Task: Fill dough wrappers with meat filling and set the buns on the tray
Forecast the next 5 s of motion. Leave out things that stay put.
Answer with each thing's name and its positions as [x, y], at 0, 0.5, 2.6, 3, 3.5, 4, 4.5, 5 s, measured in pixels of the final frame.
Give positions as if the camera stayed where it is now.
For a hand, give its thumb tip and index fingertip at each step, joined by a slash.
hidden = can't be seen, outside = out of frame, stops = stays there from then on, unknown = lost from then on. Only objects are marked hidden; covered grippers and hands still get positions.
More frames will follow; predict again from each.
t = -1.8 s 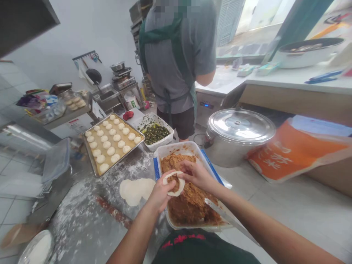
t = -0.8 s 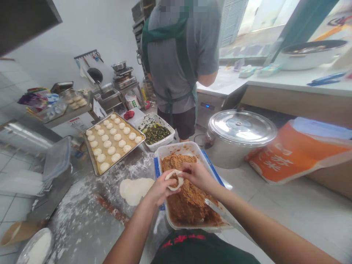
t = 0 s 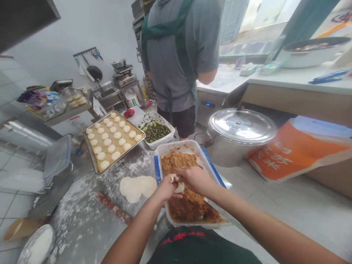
white pleated meat bun: [178, 183] [175, 175] [171, 183] [172, 184] [172, 183] [173, 184] [173, 180] [173, 181]
left hand: [182, 184]/[184, 179] [176, 171]/[174, 165] [163, 165]/[176, 175] [164, 166]/[177, 175] [164, 166]/[176, 174] [164, 167]/[175, 174] [162, 165]/[176, 171] [159, 167]/[173, 171]
right hand: [181, 178]/[181, 179] [180, 170]/[181, 173] [179, 180]/[176, 178] [180, 180]/[177, 179] [179, 180]/[178, 179] [180, 180]/[180, 181] [179, 174]/[180, 177] [179, 174]/[181, 177]

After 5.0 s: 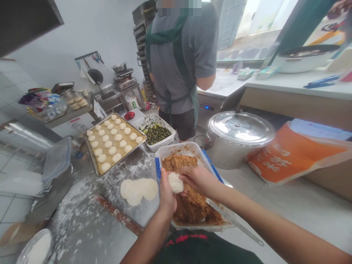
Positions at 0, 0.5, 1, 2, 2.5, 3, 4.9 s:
white pleated meat bun: [175, 183] [175, 183] [175, 187] [172, 186] [174, 190] [175, 195] [168, 192]
left hand: [162, 168]/[175, 173] [162, 166]/[182, 177] [162, 169]/[179, 180] [160, 170]/[175, 177] [164, 171]/[181, 183] [165, 172]/[183, 185] unknown
right hand: [181, 175]/[184, 179] [180, 177]/[180, 182] [181, 180]/[180, 183] [177, 182]/[179, 185] [178, 185]/[180, 188] [179, 189]/[180, 191] [172, 184]/[173, 187]

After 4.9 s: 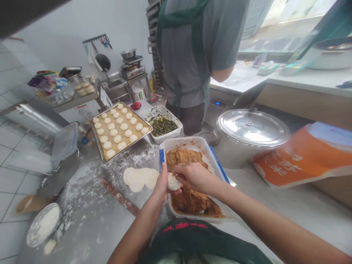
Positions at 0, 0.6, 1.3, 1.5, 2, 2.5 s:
white pleated meat bun: [174, 182] [174, 179] [171, 178] [171, 178] [146, 179] [146, 161]
right hand: [179, 175]/[180, 178] [179, 172]/[179, 175] [176, 172]/[177, 170] [175, 179]/[172, 171] [147, 173]/[148, 174] [148, 157]/[148, 159]

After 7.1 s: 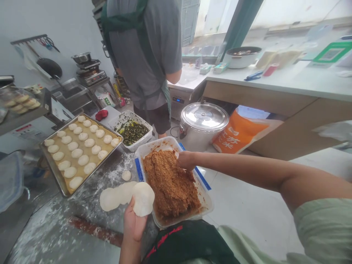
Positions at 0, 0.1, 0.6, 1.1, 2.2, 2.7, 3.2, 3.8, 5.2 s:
round dough wrapper: [143, 199] [144, 197] [150, 186] [136, 188] [137, 194] [136, 195] [136, 200] [136, 197] [130, 199]
flat metal filling spatula: [177, 155] [177, 156] [160, 178] [166, 176] [159, 150] [149, 152] [157, 169] [158, 189] [163, 199]
left hand: [131, 197]/[136, 188] [134, 194]/[139, 186] [139, 179]/[146, 174] [126, 184]/[132, 179] [129, 190]/[133, 185] [128, 192]/[131, 188] [128, 196]/[131, 191] [126, 193]/[133, 187] [121, 197]/[125, 191]
right hand: [185, 169]/[186, 168] [189, 170]/[188, 169] [166, 178]/[157, 178] [178, 175]/[166, 175] [163, 152]/[156, 153] [154, 153]/[153, 154] [160, 170]/[158, 171] [163, 184]/[158, 185] [169, 194]/[164, 196]

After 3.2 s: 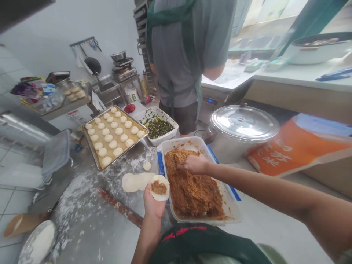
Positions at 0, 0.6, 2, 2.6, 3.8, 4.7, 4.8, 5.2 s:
round dough wrapper: [159, 188] [159, 185] [154, 186] [156, 187] [181, 190] [194, 201] [195, 201] [188, 189]
flat metal filling spatula: [183, 165] [186, 180] [187, 194] [193, 198] [216, 187] [239, 218] stops
left hand: [152, 182]/[156, 179] [151, 179]/[157, 175] [145, 182]/[149, 177] [146, 182]/[152, 177] [179, 182]/[177, 176] [195, 193]/[191, 182] [195, 194]/[191, 181] [187, 181]/[186, 176]
right hand: [186, 168]/[182, 168] [189, 179]/[183, 180] [192, 193]/[186, 193] [200, 194]/[191, 197] [226, 189]/[216, 189] [193, 186]/[193, 189] [191, 186]/[190, 186] [190, 176]/[188, 176]

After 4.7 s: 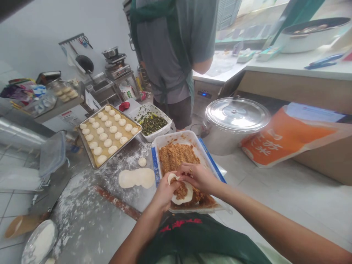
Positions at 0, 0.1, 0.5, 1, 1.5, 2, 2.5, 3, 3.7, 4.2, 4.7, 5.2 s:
round dough wrapper: [181, 190] [182, 190] [175, 180] [177, 188] [171, 177] [173, 181] [168, 171] [174, 175] [172, 173] [172, 177] [168, 176] [168, 175]
left hand: [182, 183]/[179, 173] [182, 184]/[179, 172] [174, 173]/[175, 168] [179, 182]/[182, 177] [170, 167]/[171, 164] [177, 174]/[180, 175] [170, 168]/[167, 161] [177, 172]/[177, 165] [173, 169]/[171, 162] [177, 175]/[173, 166] [158, 163]/[169, 167] [156, 163]/[169, 167]
right hand: [179, 177]/[179, 179] [178, 176]/[177, 177] [177, 168]/[176, 167] [176, 175]/[176, 177] [175, 168]/[175, 170] [175, 173]/[176, 173] [175, 169]/[170, 165] [179, 171]/[175, 165] [176, 167]/[177, 168] [177, 176]/[175, 175] [172, 172]/[172, 174] [174, 175]/[171, 171]

